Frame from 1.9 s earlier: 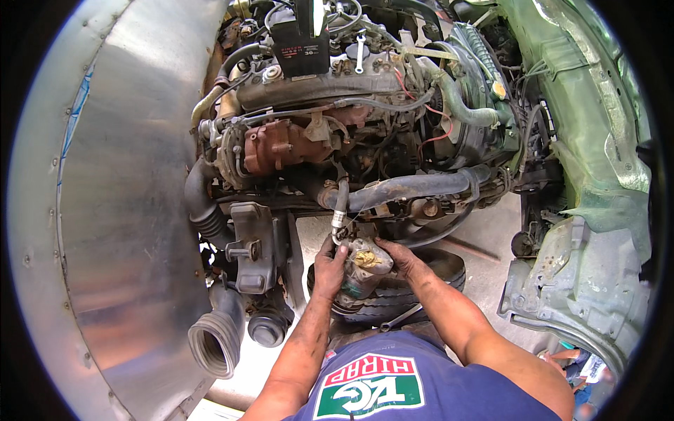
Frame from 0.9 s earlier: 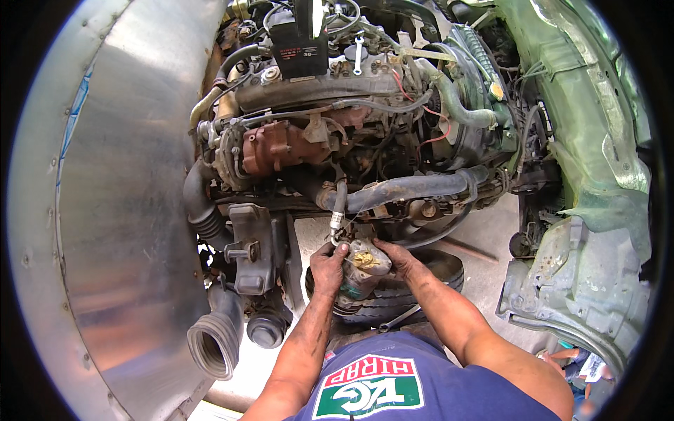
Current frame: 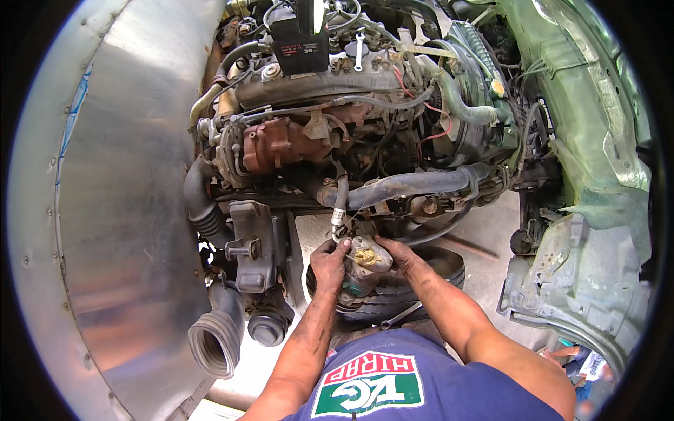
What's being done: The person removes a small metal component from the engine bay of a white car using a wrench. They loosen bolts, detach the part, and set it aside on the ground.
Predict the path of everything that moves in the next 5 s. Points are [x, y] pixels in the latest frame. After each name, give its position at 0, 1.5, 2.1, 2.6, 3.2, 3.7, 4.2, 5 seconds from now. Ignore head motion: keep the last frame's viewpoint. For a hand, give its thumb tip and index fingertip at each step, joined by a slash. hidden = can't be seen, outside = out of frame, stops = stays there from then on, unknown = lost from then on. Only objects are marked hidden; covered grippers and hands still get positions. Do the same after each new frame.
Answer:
left hand: [348, 241]/[344, 244] [344, 239]/[349, 239] [347, 241]/[346, 242] [348, 240]/[345, 236] [345, 243]/[346, 240] [333, 237]/[345, 237] [335, 236]/[345, 240] [352, 254]/[349, 241]

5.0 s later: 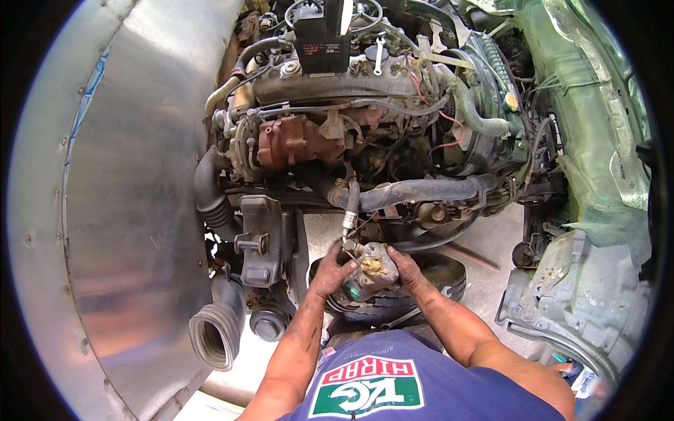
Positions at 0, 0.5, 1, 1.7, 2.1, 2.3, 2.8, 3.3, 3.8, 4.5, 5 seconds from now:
grey metal AC compressor: [371, 269] [390, 266] [394, 274] [395, 281] [396, 283] [394, 288] [394, 275] [397, 275] [394, 279] stops
rubber hose with silver fitting: [351, 213] [351, 213] [351, 213] [351, 213] [351, 213] [351, 213] [375, 206] [375, 204] stops
left hand: [358, 256]/[355, 242] [381, 260]/[369, 248] [388, 273]/[372, 249] [396, 265]/[389, 242] [399, 277]/[398, 247] [400, 276]/[397, 250] [397, 264]/[394, 240] [399, 267]/[396, 242] [395, 274]/[396, 247] [405, 274]/[400, 251] [395, 284]/[398, 244]
right hand: [389, 245]/[374, 251] [398, 240]/[385, 249] [408, 249]/[390, 253] [394, 260]/[394, 246] [394, 257]/[405, 240] [389, 247]/[397, 241] [400, 228]/[395, 218] [399, 193]/[389, 189] [419, 195]/[422, 196] [399, 231]/[399, 238] [402, 246]/[397, 241]

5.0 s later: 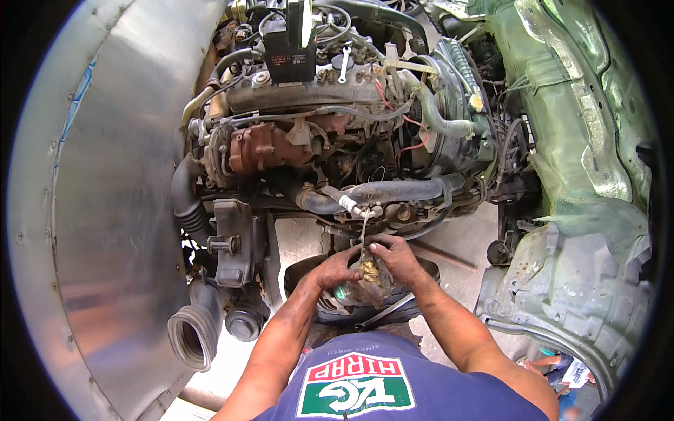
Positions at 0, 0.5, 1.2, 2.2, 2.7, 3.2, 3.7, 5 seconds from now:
grey metal AC compressor: [369, 280] [370, 278] [366, 269] [378, 265] [377, 267] [388, 270] [388, 269] [387, 277]
left hand: [364, 282]/[367, 245] [366, 290]/[367, 246] [360, 287]/[358, 242] [383, 278]/[375, 240] [376, 292]/[366, 246] [388, 295]/[372, 249] [372, 219]/[361, 194] [366, 225]/[353, 211]
right hand: [369, 246]/[364, 241] [366, 243]/[365, 248] [371, 216]/[368, 215] [394, 257]/[381, 257] [385, 267]/[401, 252] [395, 271]/[416, 248] [393, 273]/[410, 248] [387, 287]/[411, 257]

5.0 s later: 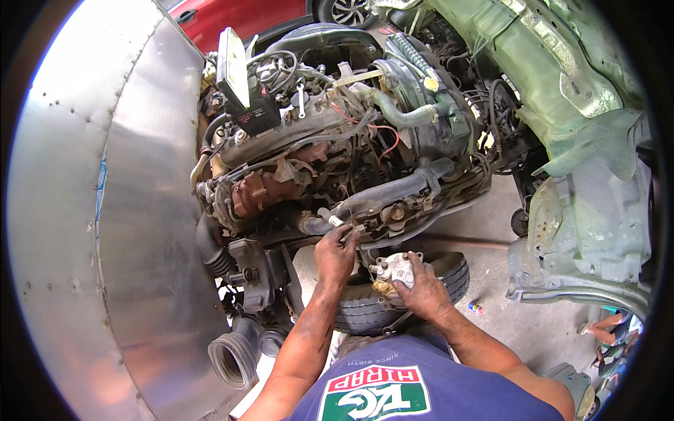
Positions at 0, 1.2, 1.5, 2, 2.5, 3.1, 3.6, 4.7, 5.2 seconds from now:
grey metal AC compressor: [395, 276] [402, 298] [402, 304] [387, 310] [436, 391] [431, 361] [432, 348] hidden hidden
rubber hose with silver fitting: [334, 220] [346, 194] hidden hidden hidden hidden hidden hidden hidden
left hand: [360, 233]/[346, 224] [350, 268]/[340, 260] [380, 292]/[371, 275] [354, 300]/[369, 292] [415, 380]/[420, 365] [426, 350]/[427, 353] [433, 333]/[426, 333] [347, 375]/[343, 361] [361, 375]/[355, 357]
right hand: [396, 285]/[414, 252] [404, 312]/[421, 272] [406, 325]/[430, 276] [394, 338]/[418, 297] [420, 420]/[458, 387] [430, 373]/[442, 360] [426, 361]/[442, 352] [454, 377]/[461, 362] [442, 322]/[437, 304]

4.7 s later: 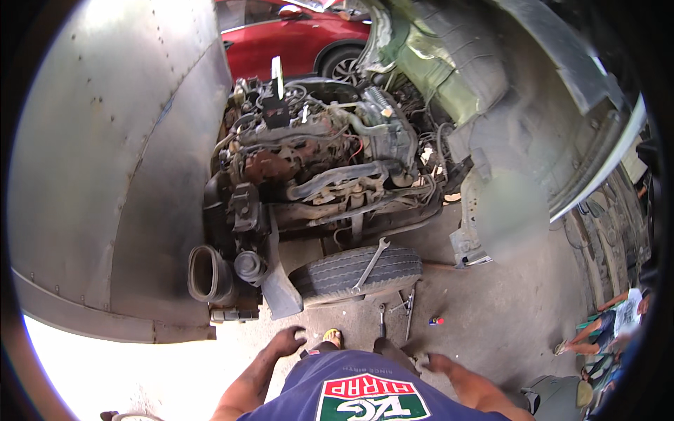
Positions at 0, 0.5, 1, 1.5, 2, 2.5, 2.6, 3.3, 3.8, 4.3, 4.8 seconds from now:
rubber hose with silver fitting: hidden hidden hidden [343, 203] [332, 189] stops
left hand: [306, 342]/[303, 331] [322, 310]/[317, 298] [313, 196]/[312, 191] [340, 193]/[335, 194] [330, 185]/[330, 185] [327, 181]/[325, 181] [326, 178]/[324, 177] [318, 180]/[319, 175] [317, 178]/[315, 167] [330, 181]/[326, 174] [332, 182]/[328, 170]
right hand: [419, 368]/[424, 355] [394, 272]/[389, 259] [378, 178]/[373, 169] [346, 171]/[347, 168] [343, 161]/[342, 164] [356, 198]/[356, 202] [359, 201]/[355, 206] [337, 173]/[335, 172] [341, 167]/[339, 166] [343, 171]/[335, 165] [344, 164]/[341, 165]

